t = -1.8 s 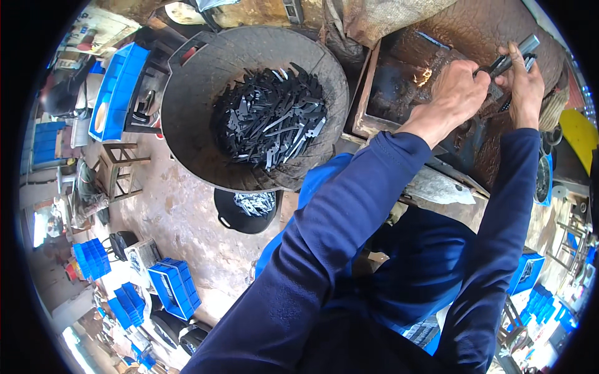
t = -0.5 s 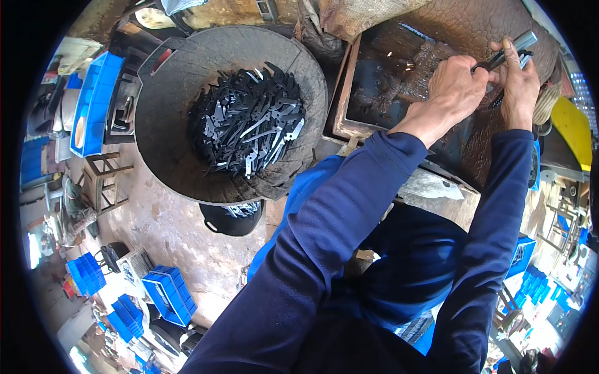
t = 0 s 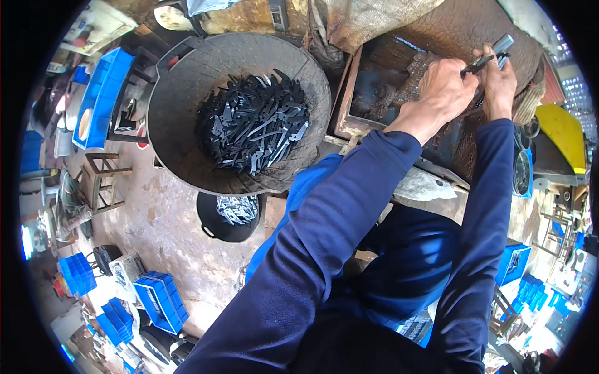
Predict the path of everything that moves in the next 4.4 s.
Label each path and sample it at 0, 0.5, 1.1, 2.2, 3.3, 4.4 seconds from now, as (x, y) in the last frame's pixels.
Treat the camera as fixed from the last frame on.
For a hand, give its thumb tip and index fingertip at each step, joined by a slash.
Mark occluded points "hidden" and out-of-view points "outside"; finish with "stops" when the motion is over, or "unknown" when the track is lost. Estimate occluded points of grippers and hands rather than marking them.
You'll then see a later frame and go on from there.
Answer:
hinged metal press plate with lever handle: (482, 61) (481, 121) (425, 191) (425, 187) (425, 187) (483, 88)
bundle of metal plier halves with bright tips: (503, 61) (506, 131) (435, 204) (495, 146) (496, 171) (509, 97)
dark metal plier half: (412, 46) hidden hidden (469, 129) hidden hidden
dark metal plier half: (471, 67) (466, 58) (421, 93) (424, 83) (412, 45) (412, 45)
left hand: (472, 79)/(464, 78) (461, 70)/(452, 68) (416, 94)/(406, 86) (417, 85)/(419, 89) (410, 80)/(407, 75) (413, 50)/(406, 42)
right hand: (485, 47)/(484, 45) (483, 117)/(482, 107) (430, 209)/(429, 189) (488, 126)/(483, 123) (488, 156)/(481, 156) (493, 76)/(492, 72)

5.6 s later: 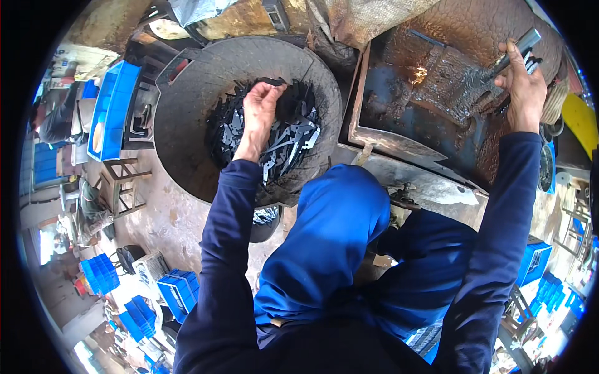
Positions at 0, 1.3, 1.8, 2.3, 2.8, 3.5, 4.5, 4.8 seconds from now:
bundle of metal plier halves with bright tips: (531, 65) (531, 62) (530, 60) (520, 58) (519, 54) (530, 61) stops
dark metal plier half: (269, 81) (240, 86) (246, 96) (434, 69) (481, 72) (492, 70) (503, 70) (500, 72)
left hand: (278, 87)/(277, 86) (244, 96)/(249, 96) (245, 86)/(258, 86) (445, 75)/(446, 88) (495, 80)/(492, 87) (490, 83)/(486, 89) (495, 86)/(485, 83) (493, 87)/(482, 84)

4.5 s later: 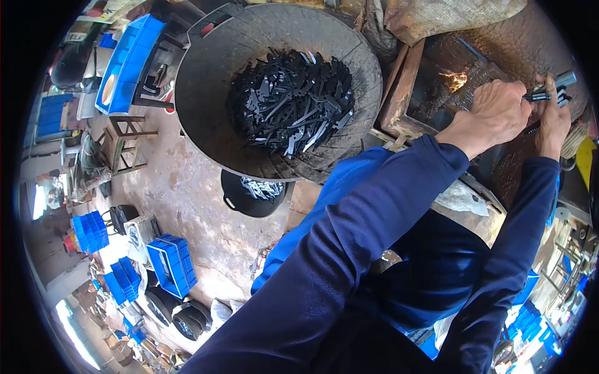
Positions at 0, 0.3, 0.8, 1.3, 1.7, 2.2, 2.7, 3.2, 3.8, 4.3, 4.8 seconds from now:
hinged metal press plate with lever handle: (540, 91) (537, 91) (538, 91) (537, 89) (538, 93) (498, 208) (472, 216) stops
bundle of metal plier halves with bright tips: (562, 97) (560, 97) (560, 98) (556, 94) (554, 94) (501, 213) (500, 198) (536, 170) (537, 178) (525, 194) (495, 216)
dark metal plier half: (471, 49) (471, 49) (471, 49) (471, 49) (471, 49) (471, 49) (471, 49) (503, 117) (510, 149) (518, 170) hidden
dark metal plier half: (533, 97) (531, 98) (531, 96) (526, 93) (526, 80) (518, 90) (482, 109) (531, 131) (484, 104) (487, 119) (471, 52)
small bunch of black plier halves: hidden hidden hidden hidden hidden hidden hidden hidden (469, 86) (463, 74) (456, 62)
left hand: (524, 109)/(515, 104) (522, 109)/(512, 104) (519, 104)/(512, 102) (513, 95)/(506, 85) (513, 83)/(503, 75) (503, 88)/(490, 85) (462, 107)/(453, 99) (510, 127)/(502, 132) (464, 95)/(458, 100) (468, 108)/(471, 106) (452, 70)/(441, 73)
right hand: (548, 77)/(538, 76) (546, 75)/(537, 75) (546, 76)/(539, 76) (543, 73)/(534, 73) (542, 75)/(537, 75) (485, 204)/(492, 187) (484, 198)/(484, 185) (534, 153)/(529, 143) (538, 165)/(530, 159) (544, 179)/(533, 174) (489, 209)/(496, 194)

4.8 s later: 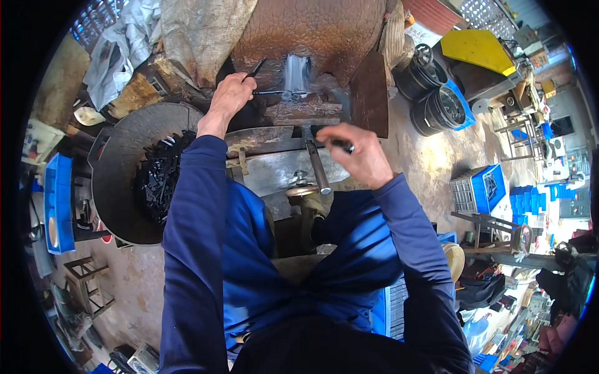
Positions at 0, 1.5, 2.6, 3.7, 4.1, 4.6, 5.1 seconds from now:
hinged metal press plate with lever handle: (315, 161) (313, 40) (318, 38) (310, 40) (322, 31) stops
bundle of metal plier halves with bright tips: (343, 145) (338, 21) (341, 21) (328, 24) (340, 20) stops
small bunch of black plier halves: (253, 72) (279, 44) (169, 174) (238, 67) (302, 27) (299, 42) (304, 37)
left hand: (250, 80)/(249, 88) (280, 54)/(279, 55) (173, 180)/(166, 176) (239, 75)/(243, 84) (308, 39)/(309, 47) (303, 53)/(303, 67) (303, 49)/(307, 59)
right hand: (333, 145)/(325, 130) (317, 21)/(316, 23) (316, 21)/(323, 18) (307, 23)/(311, 22) (323, 24)/(320, 22) (318, 20)/(319, 19) (318, 22)/(320, 20)

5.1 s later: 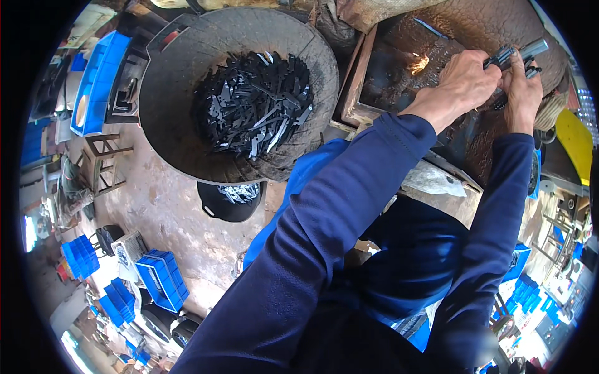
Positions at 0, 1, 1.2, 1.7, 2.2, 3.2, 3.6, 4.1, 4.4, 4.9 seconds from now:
hinged metal press plate with lever handle: (509, 64) (497, 67) (495, 69) (497, 68) (498, 67) (504, 138) (439, 199) (439, 193) stops
bundle of metal plier halves with bright tips: (531, 69) (524, 62) (523, 64) (521, 65) (522, 65) (512, 144) (441, 196) (510, 154) (515, 143) (517, 159)
dark metal plier half: (432, 29) (432, 29) (432, 29) hidden hidden hidden hidden (452, 75) (491, 104) (496, 133)
small bunch of black plier halves: (498, 59) (487, 53) (478, 47) (468, 36) (469, 38) (467, 34) (454, 72) (447, 60) (493, 86) (444, 65)
left hand: (492, 72)/(485, 79) (490, 66)/(482, 66) (483, 62)/(477, 63) (476, 52)/(467, 59) (475, 55)/(466, 58) (469, 51)/(456, 51) (451, 78)/(438, 69) (445, 74)/(437, 67) (494, 107)/(485, 112) (440, 76)/(435, 78)
right hand: (512, 52)/(510, 49) (510, 48)/(509, 48) (511, 48)/(509, 48) (510, 47)/(509, 46) (509, 47)/(509, 46) (487, 133)/(488, 124) (439, 199)/(439, 182) (503, 138)/(497, 129) (512, 121)/(505, 113) (523, 141)/(512, 138)

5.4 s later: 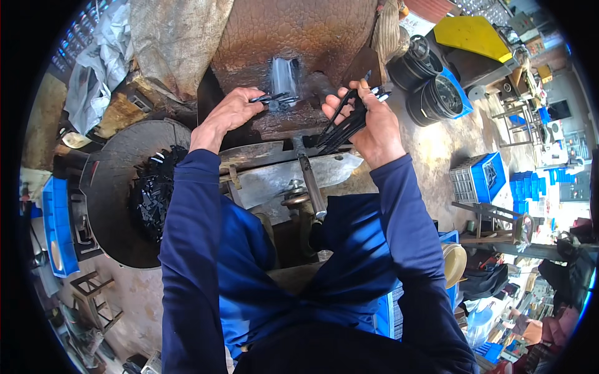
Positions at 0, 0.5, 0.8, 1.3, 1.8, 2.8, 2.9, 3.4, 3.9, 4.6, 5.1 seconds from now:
hinged metal press plate with lever handle: (309, 178) (309, 178) (310, 183) (299, 109) (294, 29) (292, 20) (291, 19) (285, 51) (293, 46) stops
bundle of metal plier halves with bright tips: (358, 116) (355, 113) (314, 182) (322, 113) (303, 26) (296, 18) (295, 18) hidden hidden hidden hidden
small bunch of black plier halves: (269, 97) (258, 81) (235, 79) (226, 59) (234, 53) (248, 52) (247, 52) (244, 54) (253, 51) stops
left hand: (261, 106)/(265, 101) (255, 90)/(250, 82) (238, 92)/(237, 96) (231, 65)/(233, 68) (238, 62)/(237, 65) (250, 62)/(251, 66) (248, 63)/(250, 65) (247, 64)/(246, 64) (253, 63)/(252, 66) stops
right hand: (366, 81)/(352, 86) (328, 111)/(326, 114) (314, 185)/(300, 170) (293, 126)/(297, 110) (287, 31)/(298, 28) (284, 25)/(295, 21) (282, 26)/(294, 20) (286, 20)/(293, 19) stops

